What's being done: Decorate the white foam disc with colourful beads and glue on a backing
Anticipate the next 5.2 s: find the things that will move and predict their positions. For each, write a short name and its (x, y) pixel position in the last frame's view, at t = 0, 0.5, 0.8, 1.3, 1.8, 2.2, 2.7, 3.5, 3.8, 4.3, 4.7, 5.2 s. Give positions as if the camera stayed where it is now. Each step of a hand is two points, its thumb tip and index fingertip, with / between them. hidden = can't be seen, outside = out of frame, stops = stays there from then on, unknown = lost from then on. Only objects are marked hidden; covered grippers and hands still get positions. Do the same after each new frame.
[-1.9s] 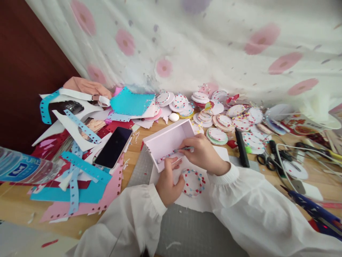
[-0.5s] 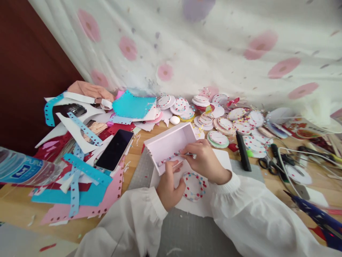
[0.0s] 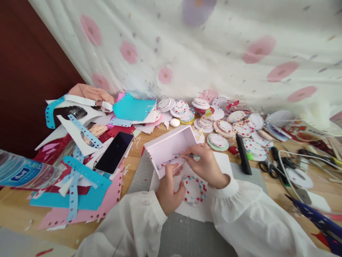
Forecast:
teal tweezers: (189, 156) (230, 168) (235, 180) (226, 178) (222, 182) (229, 177) (245, 187) (204, 225) (194, 230) (255, 205) (249, 195) (240, 197)
left hand: (182, 183)/(180, 167) (178, 172)/(173, 153) (186, 168)/(187, 158) (196, 170)/(197, 172) (196, 172)/(199, 175) (181, 151)/(181, 154) (179, 161)/(184, 161) (206, 204)/(205, 221) (190, 207)/(195, 222) (211, 203)/(211, 185) (200, 203)/(206, 175) (197, 200)/(202, 174)
right hand: (183, 155)/(184, 157) (216, 163)/(217, 162) (223, 175)/(223, 175) (220, 177)/(220, 176) (215, 180)/(216, 179) (224, 173)/(222, 173) (235, 184)/(236, 183) outside outside (252, 205)/(258, 206) (248, 192)/(257, 197) (233, 196)/(245, 199)

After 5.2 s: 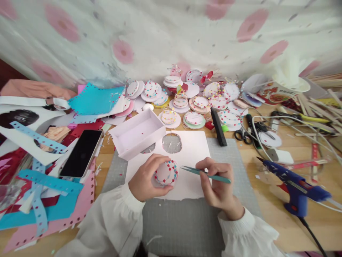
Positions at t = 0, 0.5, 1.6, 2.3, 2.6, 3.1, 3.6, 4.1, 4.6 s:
teal tweezers: (206, 175) (195, 185) (210, 165) (195, 171) stops
white foam disc with red and blue beads: (166, 173) (166, 174) (168, 189) stops
left hand: (171, 186)/(171, 160) (171, 188)/(171, 165) (180, 194)/(174, 152) (169, 176)/(170, 177) stops
right hand: (201, 175)/(209, 176) (191, 185)/(194, 191) (212, 162)/(220, 164) (197, 167)/(203, 169) (198, 167)/(204, 169) (198, 167)/(204, 169) (200, 173)/(207, 175) (201, 171)/(208, 173) (201, 170)/(209, 172)

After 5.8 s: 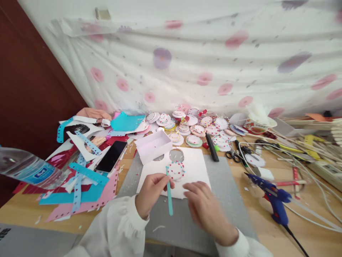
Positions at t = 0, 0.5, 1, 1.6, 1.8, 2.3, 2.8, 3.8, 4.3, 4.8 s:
teal tweezers: (169, 191) (157, 194) (160, 176) (164, 176) (165, 178) (166, 179) (165, 180) (165, 180) (163, 175) (164, 181)
blue hot glue gun: (273, 194) (273, 193) (268, 173) (202, 162) (199, 163) (200, 164) (200, 164) (199, 164) (231, 178) (268, 193)
left hand: (172, 176)/(173, 188) (160, 179)/(160, 192) (165, 165)/(164, 176) (170, 168)/(166, 177) (171, 171)/(167, 180) (171, 174)/(167, 181) (171, 174)/(167, 181) (171, 174)/(167, 181) (169, 167)/(166, 176) (169, 169)/(170, 180)
right hand: (194, 198)/(186, 196) (262, 197)/(276, 209) (245, 171)/(256, 181) (198, 167)/(203, 162) stops

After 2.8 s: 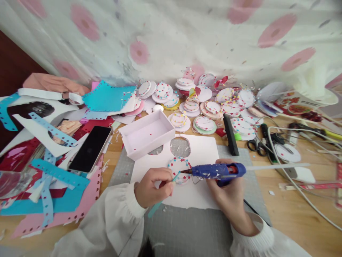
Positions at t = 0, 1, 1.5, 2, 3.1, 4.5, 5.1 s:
teal tweezers: (164, 195) (163, 195) (160, 189) (161, 208) (209, 196) (203, 173) (201, 171)
blue hot glue gun: (218, 172) (218, 175) (268, 194) (318, 214) (314, 207) stops
left hand: (171, 184)/(165, 198) (171, 184)/(166, 196) (168, 177)/(164, 191) (170, 187)/(171, 207) (179, 167)/(183, 182) (176, 170)/(178, 173) (176, 169)/(178, 172)

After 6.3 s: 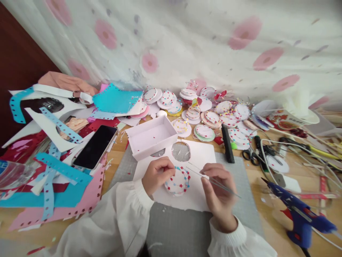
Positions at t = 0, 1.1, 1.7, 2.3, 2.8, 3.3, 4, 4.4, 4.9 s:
pale pink bead box: (152, 137) (152, 137) (152, 137) (151, 138) (157, 142) (155, 143) (155, 138) (153, 136) (153, 136)
teal tweezers: (214, 181) (206, 190) (225, 197) (219, 133) (172, 139) (163, 148) (189, 140) (214, 165) (204, 170)
left hand: (175, 170)/(173, 177) (177, 171)/(174, 178) (176, 169)/(176, 175) (159, 163)/(154, 144) (162, 176)/(159, 159) (163, 176)/(159, 159) (162, 172)/(157, 153) (167, 165)/(170, 154) (177, 164)/(180, 164)
right hand: (203, 177)/(206, 176) (194, 184)/(193, 183) (210, 189)/(212, 189) (201, 135)/(209, 129) (165, 140)/(168, 139) (163, 148)/(161, 151) (179, 142)/(186, 141) (209, 164)/(214, 164) (199, 169)/(203, 170)

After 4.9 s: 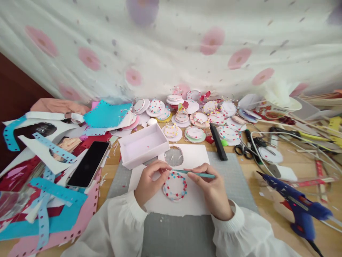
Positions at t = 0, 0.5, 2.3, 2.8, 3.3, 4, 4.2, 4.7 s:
teal tweezers: (194, 173) (195, 173) (153, 189) (154, 192) (154, 203) (158, 205) stops
blue hot glue gun: (297, 202) (297, 202) (297, 202) outside (216, 168) (207, 171) stops
left hand: (168, 171)/(171, 170) (168, 171)/(171, 173) (158, 168)/(156, 180) (161, 172)/(158, 184) (167, 181)/(160, 195) (170, 185)/(165, 199) stops

